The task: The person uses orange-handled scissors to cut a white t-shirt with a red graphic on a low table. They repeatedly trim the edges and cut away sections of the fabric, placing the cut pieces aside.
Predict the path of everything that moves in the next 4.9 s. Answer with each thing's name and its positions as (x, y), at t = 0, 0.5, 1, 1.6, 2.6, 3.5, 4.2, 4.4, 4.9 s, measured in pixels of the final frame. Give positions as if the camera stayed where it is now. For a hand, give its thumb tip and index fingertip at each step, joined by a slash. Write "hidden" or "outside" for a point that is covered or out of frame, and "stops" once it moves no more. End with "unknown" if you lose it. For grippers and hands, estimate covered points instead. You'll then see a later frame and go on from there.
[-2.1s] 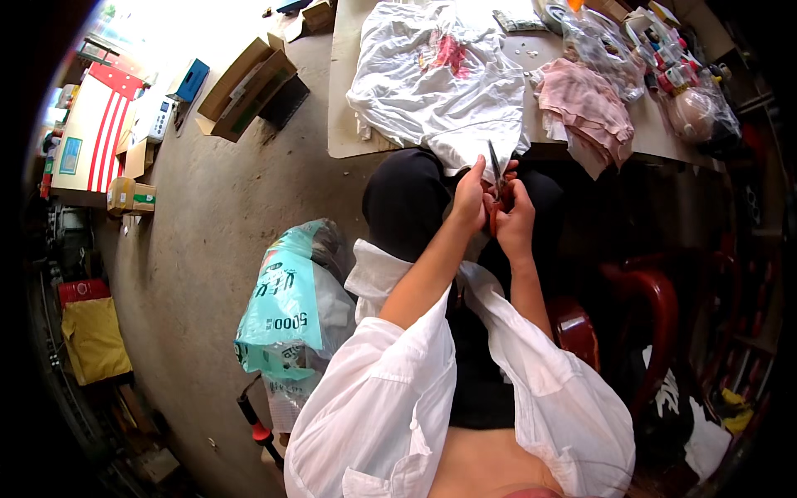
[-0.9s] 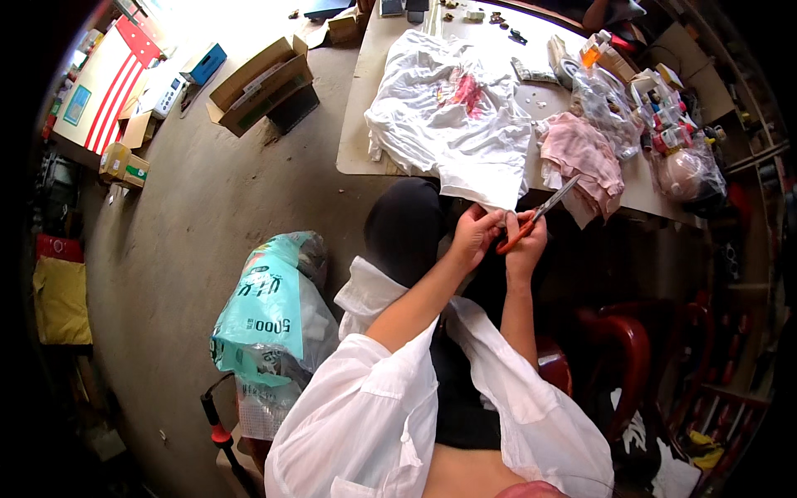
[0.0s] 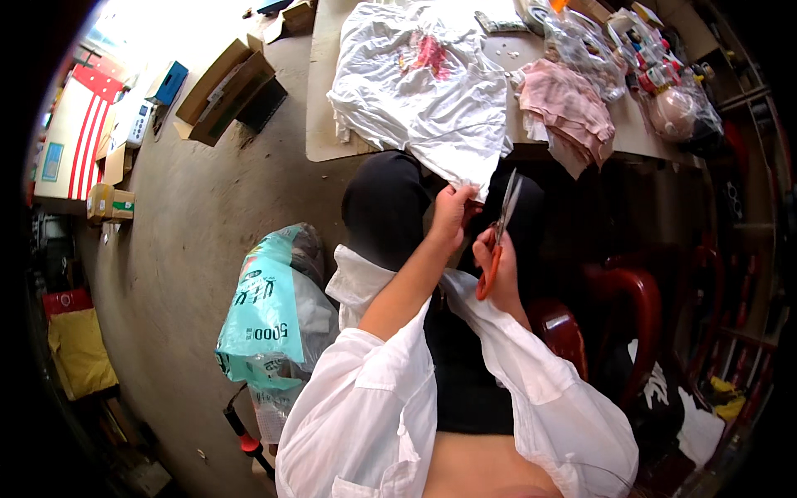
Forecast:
orange-handled scissors: (499, 234) (482, 263) (482, 246) (477, 242) (494, 235) (490, 232) (500, 216) (500, 215) (518, 202)
left hand: (475, 188)/(474, 185) (479, 192)/(480, 188) (482, 189)/(479, 191) (470, 185)/(473, 192) (483, 196)/(482, 200) (479, 196)/(472, 209) (469, 213)/(478, 217) (468, 227)/(477, 226) (455, 217)/(453, 224)
right hand: (472, 243)/(482, 242) (488, 274)/(461, 281) (480, 253)/(462, 258) (491, 250)/(456, 264) (508, 231)/(478, 245) (520, 229)/(466, 245) (524, 212)/(487, 232) (528, 210)/(486, 227) (536, 195)/(507, 217)

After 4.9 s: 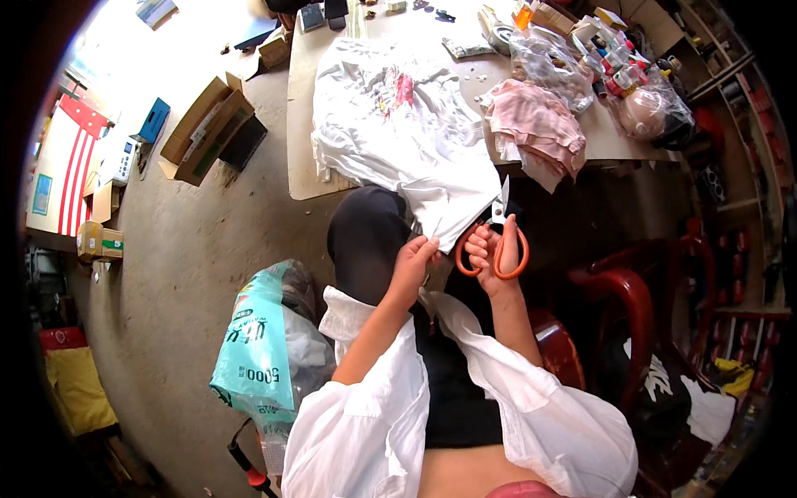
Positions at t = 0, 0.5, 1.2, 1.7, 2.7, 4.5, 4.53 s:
orange-handled scissors: (497, 223) (490, 229) (491, 196) (491, 207) (482, 219) (486, 202) (482, 203)
white t-shirt with red graphic: (401, 131) (399, 117) (391, 119) (400, 113) (395, 116) stops
left hand: (438, 244)/(436, 251) (478, 210)/(474, 195) (473, 172)/(468, 163) (476, 191)/(467, 181) (463, 202)/(462, 200) (444, 193)/(446, 190) (444, 192)/(446, 187)
right hand: (514, 214)/(488, 239) (498, 219)/(479, 246) (519, 184)/(475, 205) (523, 196)/(473, 222) (516, 209)/(466, 229) (502, 192)/(479, 218) (498, 192)/(476, 219)

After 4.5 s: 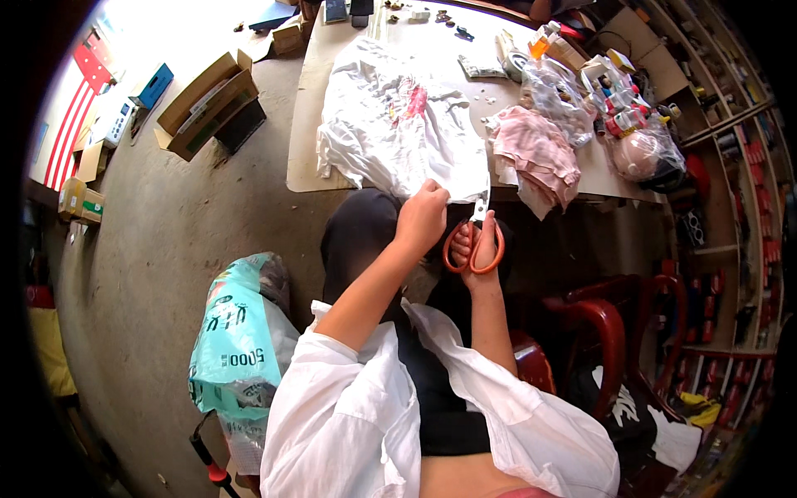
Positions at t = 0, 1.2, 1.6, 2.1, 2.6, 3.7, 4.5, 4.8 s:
orange-handled scissors: (478, 220) (477, 203) (482, 196) (492, 178) (486, 173) (480, 173) (427, 186) (471, 125)
white t-shirt with red graphic: (401, 123) (398, 121) (399, 123) (395, 123) (395, 121) (401, 122) (393, 126) (375, 132)
left hand: (443, 205)/(445, 201) (453, 204)/(456, 196) (446, 203)/(446, 199) (453, 198)/(450, 195) (447, 190)/(441, 191) (463, 213)/(463, 203) (415, 100)/(409, 93) (348, 49)/(339, 52)
right hand: (494, 212)/(470, 235) (507, 197)/(460, 211) (499, 186)/(471, 204) (505, 171)/(454, 170) (505, 164)/(478, 185) (457, 179)/(467, 185) (417, 200)/(436, 186) (462, 138)/(476, 134)

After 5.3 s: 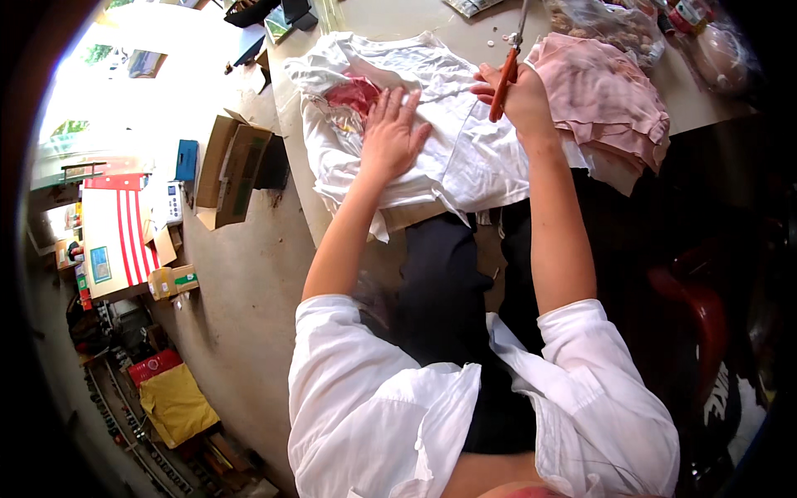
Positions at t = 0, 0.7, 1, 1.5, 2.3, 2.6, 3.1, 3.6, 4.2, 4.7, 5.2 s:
orange-handled scissors: (513, 56) (489, 88) (494, 82) (439, 171) (433, 176) (435, 183) (426, 189) (422, 173) (423, 171) (435, 157) (430, 163)
white t-shirt with red graphic: (411, 122) (400, 106) (390, 107) (399, 110) (393, 110) (398, 103) (397, 109) (393, 110) stops
left hand: (427, 119)/(414, 85) (396, 100)/(379, 71) (416, 155)/(408, 124) (422, 143)/(420, 126) (427, 140)/(426, 129) (423, 139)/(423, 122) (416, 145)/(416, 136) (419, 137)/(418, 125) (423, 139)/(418, 135) (426, 142)/(421, 140) (424, 148)/(419, 144)
right hand: (482, 64)/(490, 72) (486, 101)/(505, 95) (488, 94)/(508, 90) (435, 143)/(427, 175) (427, 155)/(423, 188) (429, 166)/(425, 197) (418, 175)/(416, 203) (412, 150)/(408, 179) (416, 148)/(415, 194) (425, 141)/(408, 169) (422, 147)/(417, 187)

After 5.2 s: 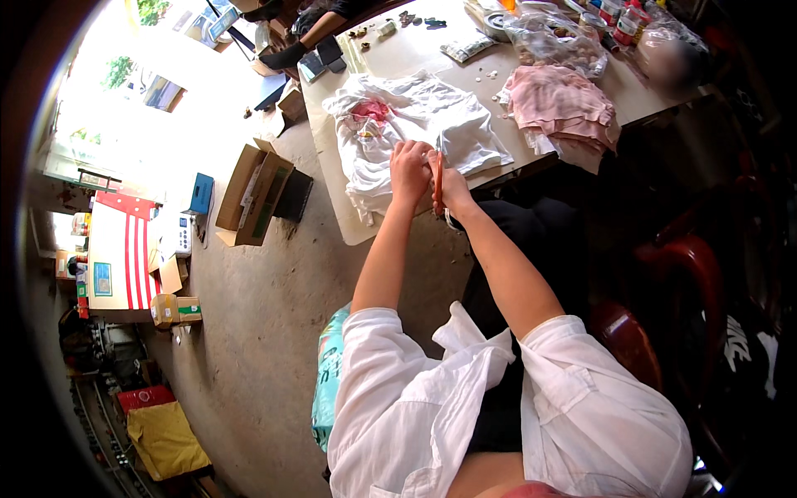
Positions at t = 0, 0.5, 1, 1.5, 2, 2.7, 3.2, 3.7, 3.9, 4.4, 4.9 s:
orange-handled scissors: (440, 164) (443, 164) (441, 161) (445, 158) (443, 162) (450, 164) (450, 160) (458, 166) (458, 171) (441, 165) (438, 164)
white t-shirt with red graphic: (408, 127) (411, 126) (409, 128) (412, 130) (409, 135) (408, 137) (409, 141) (408, 140) (409, 149) (397, 152) (397, 152)
left hand: (434, 155)/(430, 152) (450, 149)/(432, 143) (436, 150)/(431, 152) (434, 162)/(427, 168) (427, 157)/(421, 153) (447, 161)/(435, 159) (444, 174)/(431, 170) (440, 127)/(437, 109) (429, 128)/(424, 120) (426, 133)/(431, 123) (438, 150)/(437, 144)
right hand: (434, 150)/(429, 186) (436, 151)/(431, 189) (438, 145)/(428, 177) (439, 150)/(421, 174) (441, 148)/(422, 178) (454, 149)/(432, 165) (448, 146)/(426, 165) (453, 154)/(435, 176) (456, 154)/(439, 173) (436, 150)/(434, 179) (428, 151)/(429, 187)

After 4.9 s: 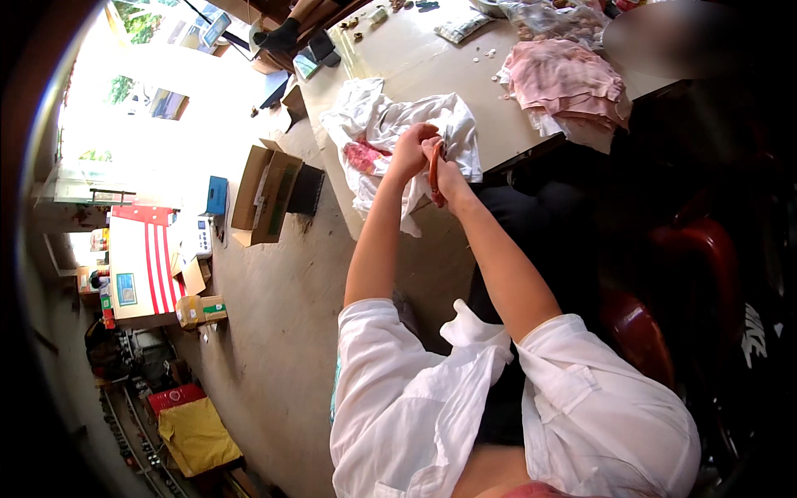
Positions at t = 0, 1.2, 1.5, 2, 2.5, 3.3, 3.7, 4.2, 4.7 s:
orange-handled scissors: (437, 154) (439, 154) (436, 151) (443, 153) (439, 150) (457, 153) (449, 156) (439, 155) (442, 151)
left hand: (438, 139)/(436, 133) (439, 151)/(436, 154) (435, 147)/(431, 147) (435, 161)/(435, 159) (423, 172)/(421, 173) (427, 147)/(430, 144) (448, 117)/(448, 112) (433, 101)/(428, 110) (441, 122)/(442, 129)
right hand: (426, 142)/(430, 178) (433, 144)/(431, 182) (424, 147)/(433, 176) (432, 142)/(432, 175) (428, 141)/(431, 175) (444, 136)/(437, 160) (439, 143)/(435, 181) (428, 145)/(425, 182) (428, 137)/(432, 166)

